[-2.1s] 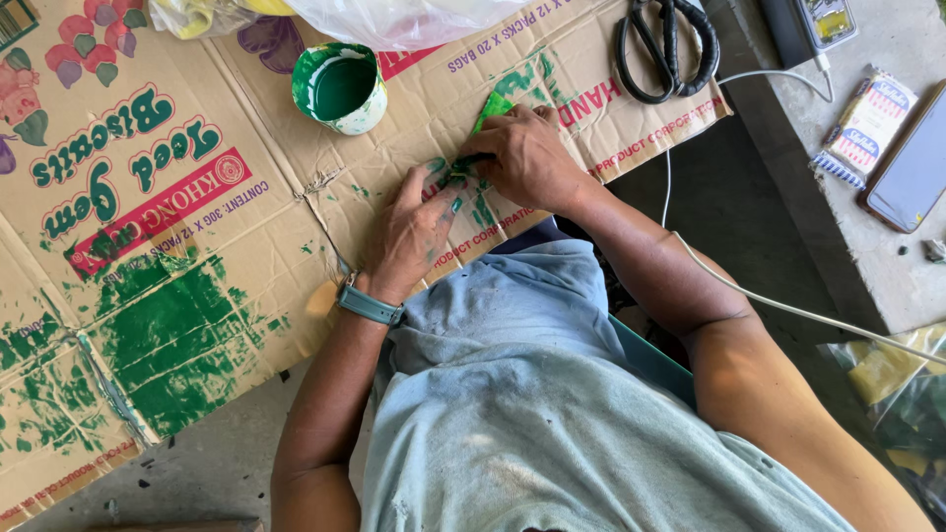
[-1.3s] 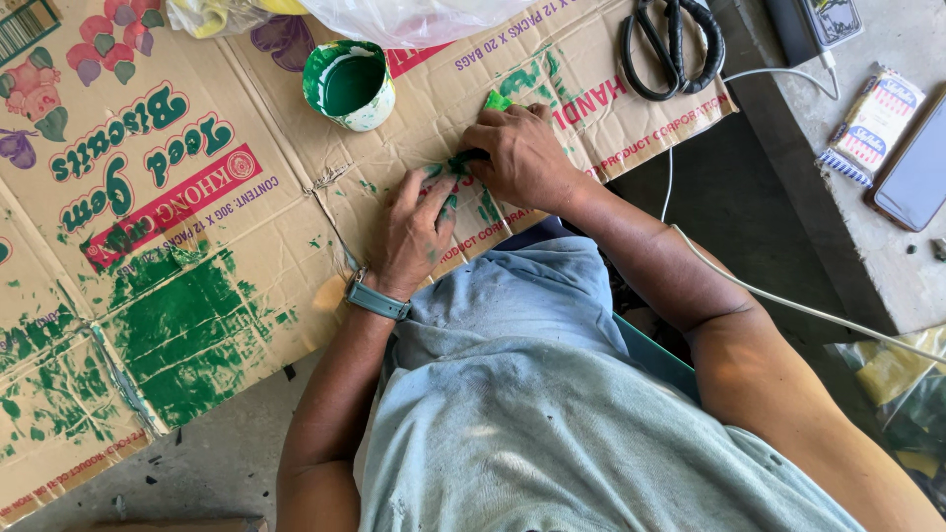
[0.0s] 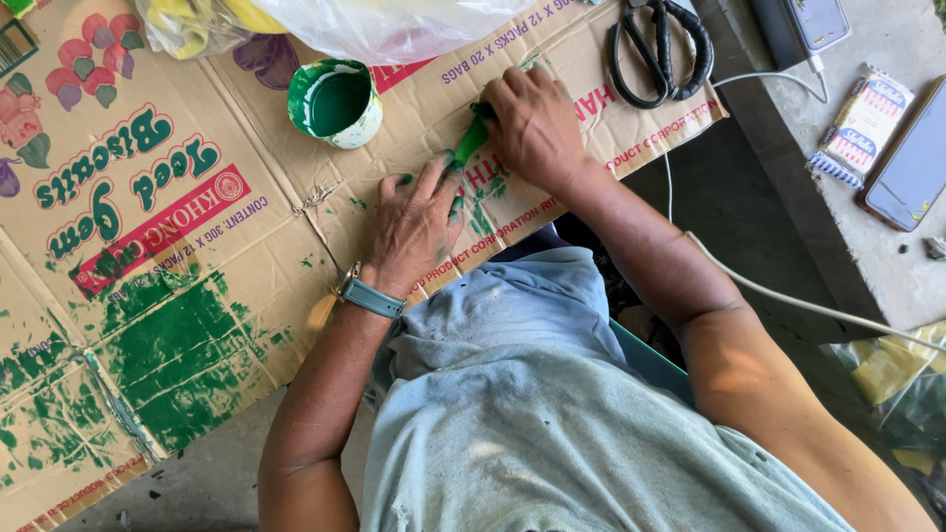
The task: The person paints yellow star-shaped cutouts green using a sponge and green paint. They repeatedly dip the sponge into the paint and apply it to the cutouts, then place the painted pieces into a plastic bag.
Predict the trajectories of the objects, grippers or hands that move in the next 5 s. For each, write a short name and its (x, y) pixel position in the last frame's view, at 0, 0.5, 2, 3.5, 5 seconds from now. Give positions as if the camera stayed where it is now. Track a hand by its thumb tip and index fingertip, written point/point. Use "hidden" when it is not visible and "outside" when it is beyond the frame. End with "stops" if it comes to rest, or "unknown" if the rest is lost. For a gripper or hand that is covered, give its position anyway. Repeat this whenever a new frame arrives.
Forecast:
green-painted yellow cutout: (471, 140) (477, 161) (480, 135) (467, 116) (498, 110)
green paint-soaked sponge: (483, 111) hidden (547, 17) (546, 90) (514, 156)
left hand: (460, 211)/(458, 171) (461, 208)/(457, 179) (466, 142)/(447, 59) (454, 169)/(458, 149) (465, 125)/(468, 112)
right hand: (487, 119)/(496, 104) (503, 224)/(505, 203) (548, 36)/(545, 20) (551, 105)/(553, 81) (517, 159)/(502, 148)

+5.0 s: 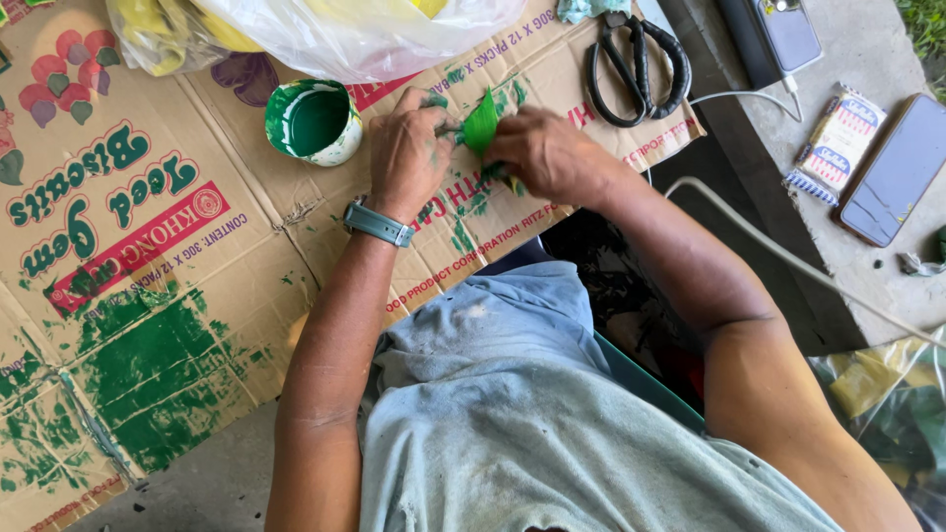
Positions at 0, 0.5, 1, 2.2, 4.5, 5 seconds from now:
green-painted yellow cutout: (480, 126) (534, 204) (516, 183) outside hidden hidden
green paint-soaked sponge: (497, 171) (538, 217) (550, 138) (550, 145) hidden (353, 189)
light blue rag: (588, 9) (588, 9) (588, 9) (588, 9) outside (596, 69)
left hand: (448, 140)/(451, 127) (452, 133)/(458, 105) (504, 217)/(490, 180) outside unknown
right hand: (500, 174)/(485, 163) (546, 221)/(533, 209) (550, 141)/(548, 129) (560, 153)/(557, 142) (585, 0)/outside (611, 75)/(605, 63)

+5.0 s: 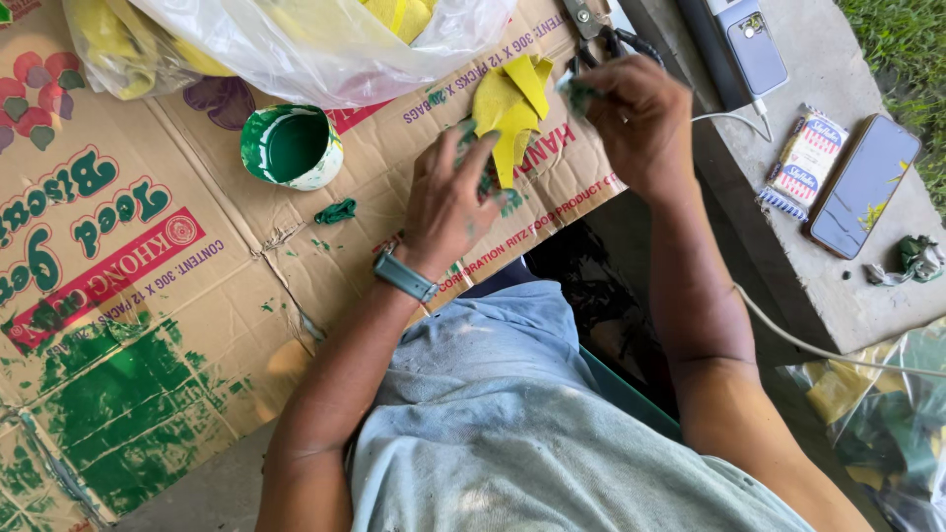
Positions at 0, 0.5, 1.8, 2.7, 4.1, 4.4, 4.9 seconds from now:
light blue rag: (576, 95) (551, 118) (610, 126) hidden (550, 84) stops
black-handled scissors: (603, 40) (603, 40) (603, 40) (603, 40) (596, 56) (643, 74) (585, 161)
yellow star-shaped cutout: (507, 115) (526, 153) (505, 2) (518, 138) (443, 78) (423, 69) outside
yellow pointed offcut: hidden hidden hidden hidden (488, 139) (483, 140) outside
left hand: (502, 189)/(487, 141) (479, 118)/(471, 96) outside (484, 126)/(492, 108) (470, 84)/(437, 58) (455, 72)/(413, 36) outside
right hand: (590, 97)/(584, 86) (551, 122)/(557, 102) (609, 70)/(612, 77) (570, 145)/(542, 111) (601, 99)/(628, 75) (626, 110)/(640, 95) (557, 192)/(563, 172)

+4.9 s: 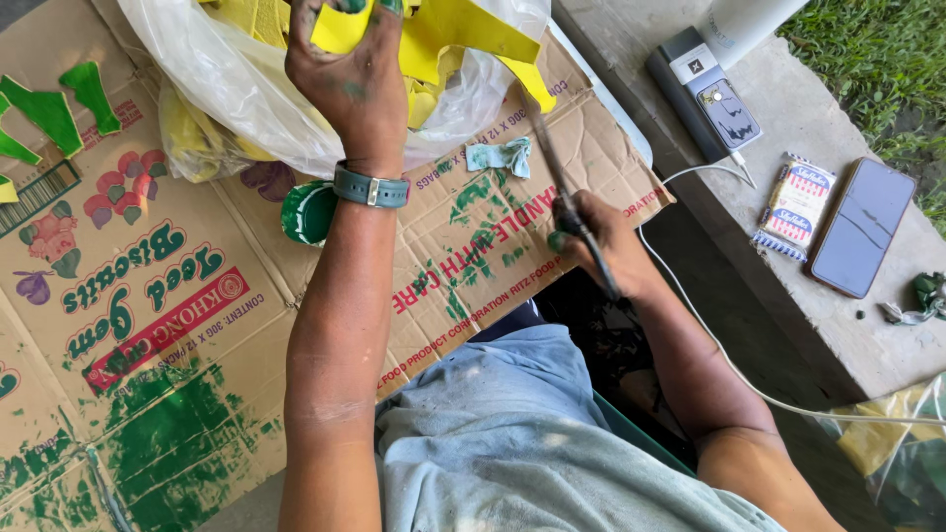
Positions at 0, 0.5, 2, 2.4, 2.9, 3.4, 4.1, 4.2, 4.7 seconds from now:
light blue rag: (500, 155) (500, 155) (500, 155) (504, 163) (473, 232) (479, 216) (562, 194) (564, 198) (485, 202)
black-handled scissors: (572, 214) (545, 177) (595, 134) stops
yellow star-shaped cutout: (352, 27) (457, 61) (531, 240) (513, 203) (501, 211) (501, 228) (523, 207) (526, 209) (496, 204)
yellow pointed offcut: (461, 30) (571, 72) (519, 96) stops
left hand: (391, 8)/(357, 9) (492, 68)/(461, 37) (502, 253)/(522, 229) (495, 240)/(506, 223) (481, 262)/(497, 243) (477, 260)/(495, 245) (514, 238)/(533, 226) (513, 242)/(521, 230) (498, 252)/(491, 209)
right hand: (557, 242)/(562, 225) (526, 201)/(533, 191) (535, 157)/(498, 156) (534, 168)/(541, 152) (512, 225)/(503, 216) (517, 221)/(512, 213) (596, 214)/(588, 195) (582, 210)/(578, 193) (515, 234)/(503, 213)

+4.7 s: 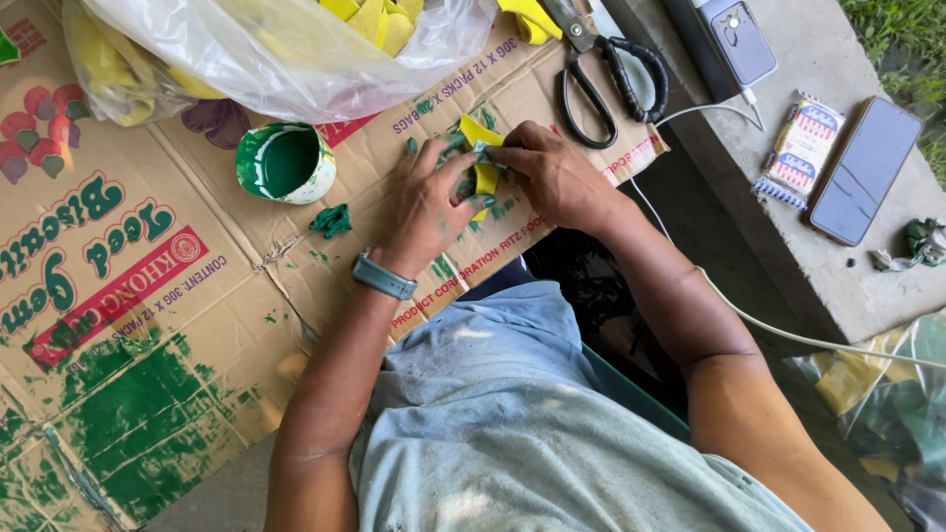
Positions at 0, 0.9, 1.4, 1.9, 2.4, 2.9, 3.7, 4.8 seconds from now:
light blue rag: (482, 149) (461, 153) (464, 117) (462, 192) (482, 151) (496, 135) (473, 147) (497, 117)
left hand: (484, 203)/(477, 155) (475, 208)/(456, 167) (477, 207)/(454, 142) (458, 216)/(452, 149) (463, 180)/(450, 148) (471, 180)/(463, 112) (454, 164)/(462, 114) (481, 190)/(454, 112)
right hand: (503, 183)/(490, 160) (476, 161)/(465, 145) (484, 150)/(480, 138) (493, 203)/(482, 192) (502, 163)/(494, 150) (509, 150)/(496, 141) (488, 175)/(481, 164) (510, 129)/(509, 123)

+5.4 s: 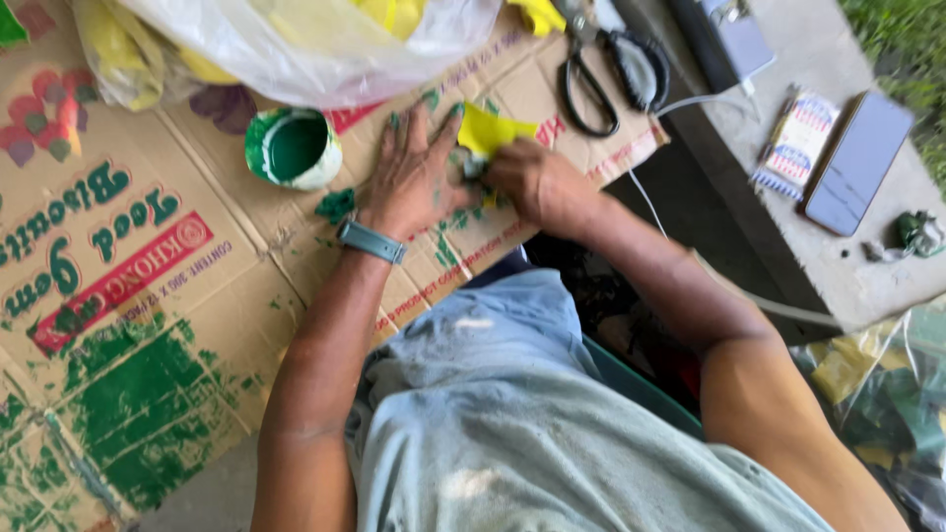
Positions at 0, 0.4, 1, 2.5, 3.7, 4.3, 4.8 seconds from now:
green paint-soaked sponge: (336, 205) (336, 205) (336, 205) (304, 126) (411, 44) (487, 183) (511, 138)
light blue rag: (470, 163) (480, 112) (554, 28) stops
yellow star-shaped cutout: (489, 134) (481, 152) (491, 143) (523, 125) (505, 131) (499, 137) (491, 126)
left hand: (476, 201)/(456, 108) (480, 210)/(453, 104) (485, 212)/(455, 109) (491, 196)/(474, 180) (500, 178)/(492, 142) (467, 164)/(467, 137) (503, 180)/(472, 139)
right hand: (504, 190)/(492, 183) (490, 149)/(477, 148) (567, 103)/(553, 76) (327, 135)/(295, 119) (424, 63)/(408, 33) (499, 193)/(487, 181) (520, 150)/(515, 132)

